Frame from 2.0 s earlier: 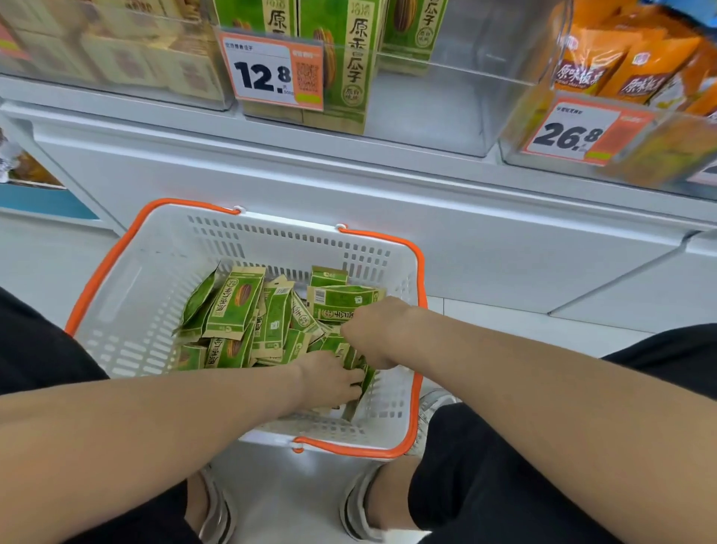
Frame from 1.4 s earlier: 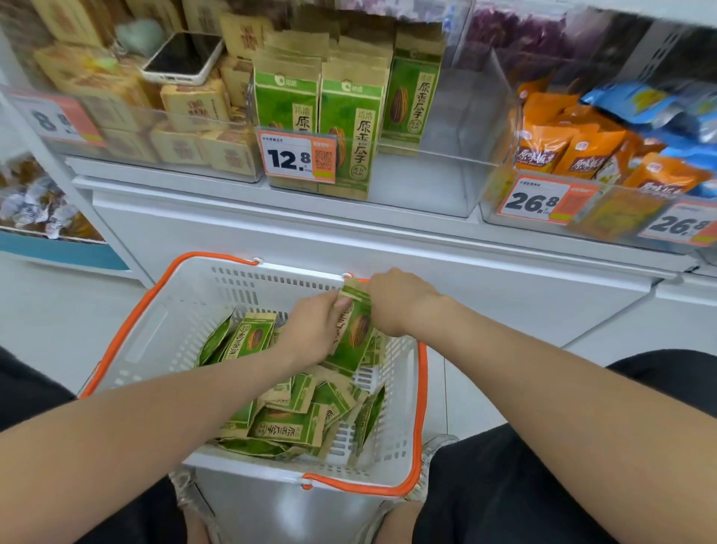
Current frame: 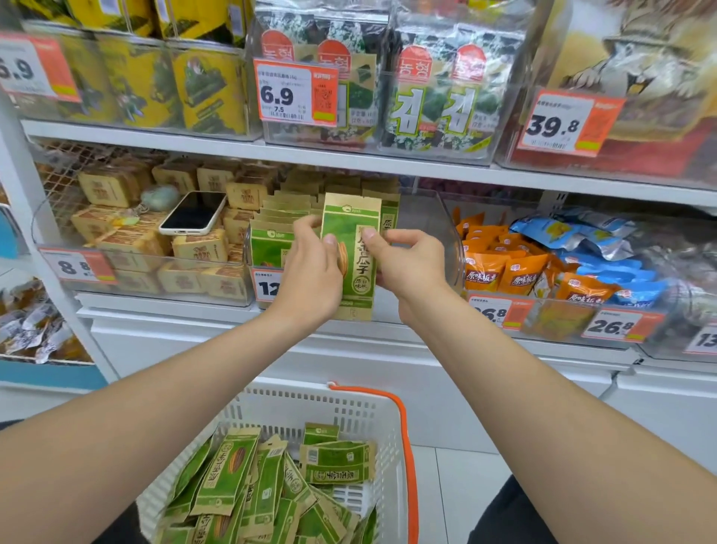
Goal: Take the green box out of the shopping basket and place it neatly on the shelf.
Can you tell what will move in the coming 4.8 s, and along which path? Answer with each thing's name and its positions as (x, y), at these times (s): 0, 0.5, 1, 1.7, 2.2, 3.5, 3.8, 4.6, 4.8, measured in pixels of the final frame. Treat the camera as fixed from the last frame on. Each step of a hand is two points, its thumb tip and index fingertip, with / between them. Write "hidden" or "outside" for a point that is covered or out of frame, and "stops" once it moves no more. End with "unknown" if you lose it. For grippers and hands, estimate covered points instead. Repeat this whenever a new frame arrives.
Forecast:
green sunflower seed packet: (351, 257) (382, 232) stops
green sunflower seed packet: (365, 527) hidden hidden hidden hidden hidden (315, 543) (313, 397) (317, 348)
left hand: (326, 233)/(320, 221) (343, 265)/(331, 224) stops
right hand: (358, 230)/(374, 238) (398, 211)/(402, 217) (398, 231)/(400, 225) (377, 247)/(394, 241) (381, 229)/(423, 223) unknown

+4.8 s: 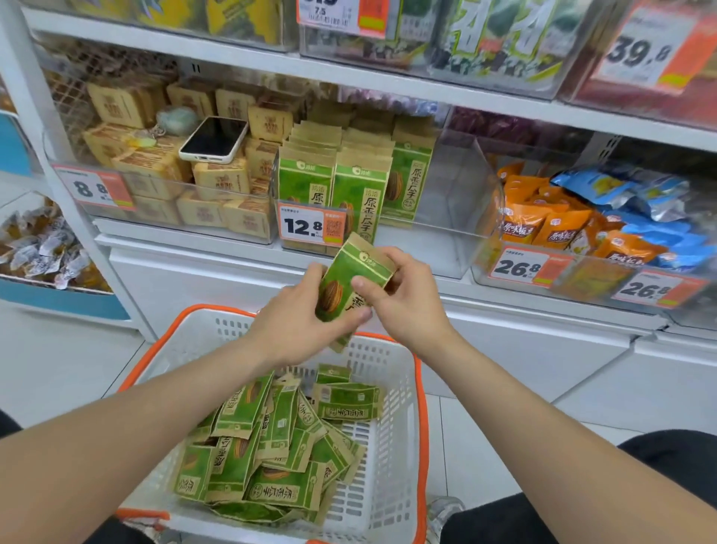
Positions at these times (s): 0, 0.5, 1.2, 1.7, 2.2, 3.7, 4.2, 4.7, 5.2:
green sunflower seed packet: (351, 286) (392, 200) (408, 177) (422, 174) (407, 182) (414, 181) stops
green sunflower seed packet: (347, 402) (347, 402) (347, 402) (347, 402) (347, 402) (362, 400) (361, 402) (352, 338) (389, 233)
left hand: (367, 306)/(334, 293) (372, 191)/(365, 217) (398, 176)/(378, 200) (370, 207)/(360, 156) (369, 209)/(362, 159) (328, 399)/(360, 377) (327, 402)/(360, 378) (346, 321)/(360, 336) (375, 201)/(380, 223)
right hand: (355, 283)/(361, 261) (412, 192)/(413, 187) (420, 153)/(419, 157) (441, 168)/(462, 161) (406, 184)/(423, 175) (381, 344)/(387, 348) (369, 342)/(362, 338) (390, 368)/(360, 311) (389, 205)/(417, 192)

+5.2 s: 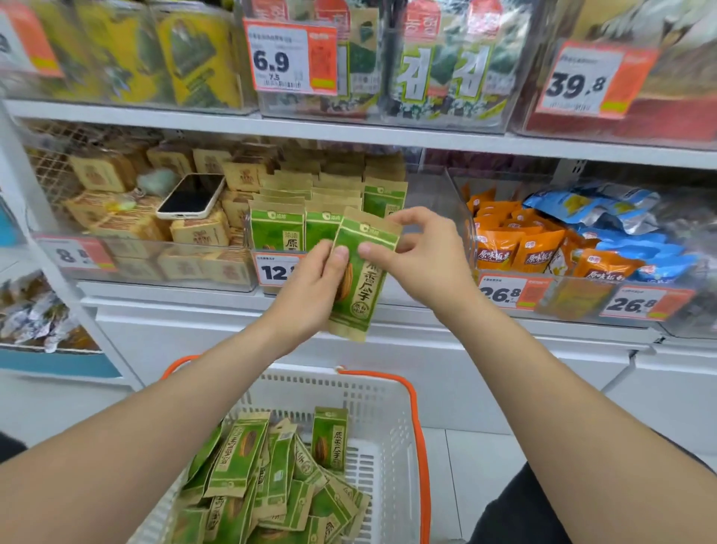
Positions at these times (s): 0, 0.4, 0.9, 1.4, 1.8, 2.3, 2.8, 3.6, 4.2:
green sunflower seed packet: (361, 274) (366, 219) (404, 205) (388, 203) (381, 228) stops
left hand: (343, 244)/(353, 264) (346, 187)/(356, 210) (345, 249)/(333, 201) (341, 245)/(333, 205) (342, 246)/(333, 206) (335, 266)/(343, 249) (313, 364)/(304, 370) (307, 434)/(323, 415) (335, 441)/(323, 422)
right hand: (356, 248)/(384, 231) (387, 193)/(382, 203) (437, 186)/(433, 188) (402, 197)/(404, 190) (383, 240)/(409, 215) (384, 235)/(403, 230) (328, 332)/(333, 327) (340, 368)/(340, 371) (355, 380)/(354, 383)

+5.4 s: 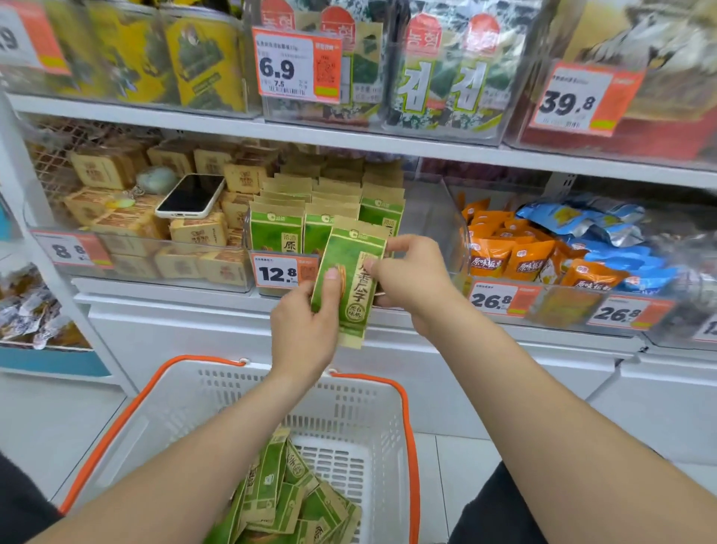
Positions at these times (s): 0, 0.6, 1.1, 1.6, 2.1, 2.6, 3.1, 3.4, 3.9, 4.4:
green sunflower seed packet: (348, 280) (388, 225) (418, 199) (376, 237) (376, 235) (376, 234) (377, 241) stops
green sunflower seed packet: outside outside outside outside outside outside outside outside outside (368, 407)
left hand: (332, 268)/(335, 312) (397, 272)/(375, 189) (348, 261)/(347, 214) (352, 273)/(345, 225) (348, 274)/(342, 232) (342, 282)/(331, 276) (308, 415)/(303, 420) (277, 521)/(322, 497) (286, 528)/(301, 517) (336, 369)/(342, 381)
right hand: (370, 264)/(371, 257) (376, 197)/(367, 223) (400, 169)/(450, 205) (378, 243)/(401, 221) (387, 239)/(404, 209) (389, 247)/(412, 213) (346, 395)/(338, 387) (356, 479)/(351, 480) (354, 477)/(348, 476) (363, 417)/(367, 360)

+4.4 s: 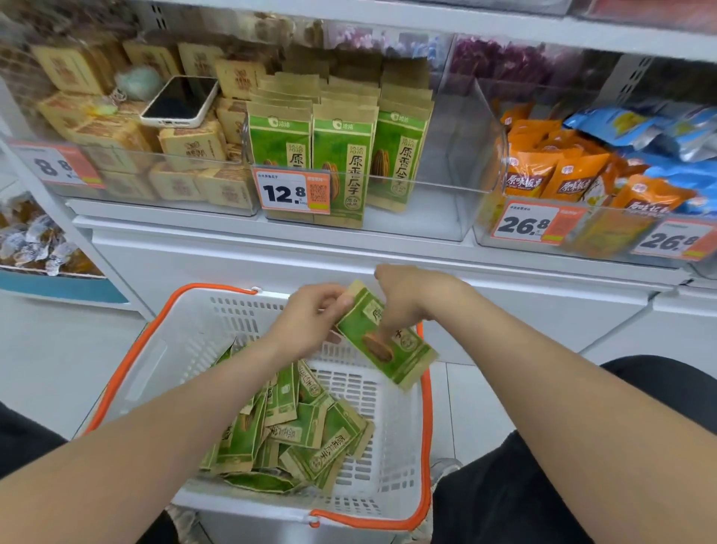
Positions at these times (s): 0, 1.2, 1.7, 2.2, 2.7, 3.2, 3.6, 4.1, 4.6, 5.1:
green sunflower seed packet: (383, 335) (415, 146) (398, 157) (399, 155) (399, 155) (399, 155) (399, 155) (399, 155) (399, 155) hidden
green sunflower seed packet: (260, 482) (260, 482) (260, 482) (260, 482) (260, 482) (267, 479) (282, 461) (336, 288) (382, 180) (369, 159)
left hand: (351, 297)/(357, 309) (339, 219)/(363, 167) (341, 221)/(364, 177) (327, 245)/(345, 213) (311, 359)/(316, 359) (289, 492)/(286, 471) (309, 428)/(308, 435) (300, 247)/(304, 253) (337, 118)/(350, 147) (341, 89)/(362, 136)
right hand: (379, 344)/(383, 288) (430, 144)/(444, 120) (402, 151)/(427, 147) (412, 161)/(417, 159) (344, 336)/(343, 328) (340, 375)/(340, 373) (344, 346)/(348, 353) (353, 263)/(370, 277) (354, 193)/(358, 207) (386, 111)/(374, 134)

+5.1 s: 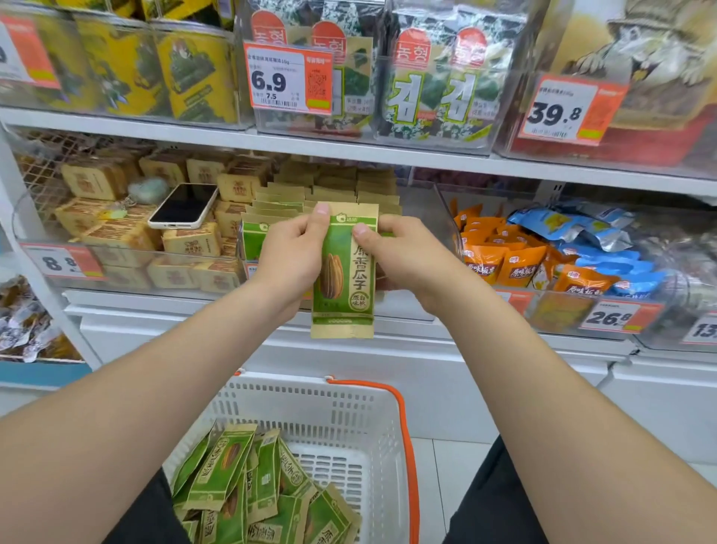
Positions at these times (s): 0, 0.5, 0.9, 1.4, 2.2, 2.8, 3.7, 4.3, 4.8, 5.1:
green sunflower seed packet: (344, 270) (394, 204) (377, 265) stops
green sunflower seed packet: (221, 468) (221, 468) (221, 468) (221, 468) (221, 468) (227, 477) (235, 489) (305, 421) (310, 391) (321, 335)
left hand: (322, 207)/(340, 239) (338, 267)/(352, 254) (337, 268)/(350, 259) (340, 273)/(352, 258) (322, 304)/(322, 304) (257, 462)/(255, 470) (273, 510)/(271, 507) (287, 383)/(301, 391) (287, 351)/(296, 381) (295, 296)/(305, 320)
right hand: (359, 223)/(349, 239) (435, 177)/(422, 176) (384, 252)/(386, 238) (374, 257)/(404, 239) (380, 256)/(394, 231) (311, 446)/(306, 450) (321, 497)/(307, 494) (325, 404)/(323, 399) (330, 355)/(331, 355) (335, 299)/(344, 279)

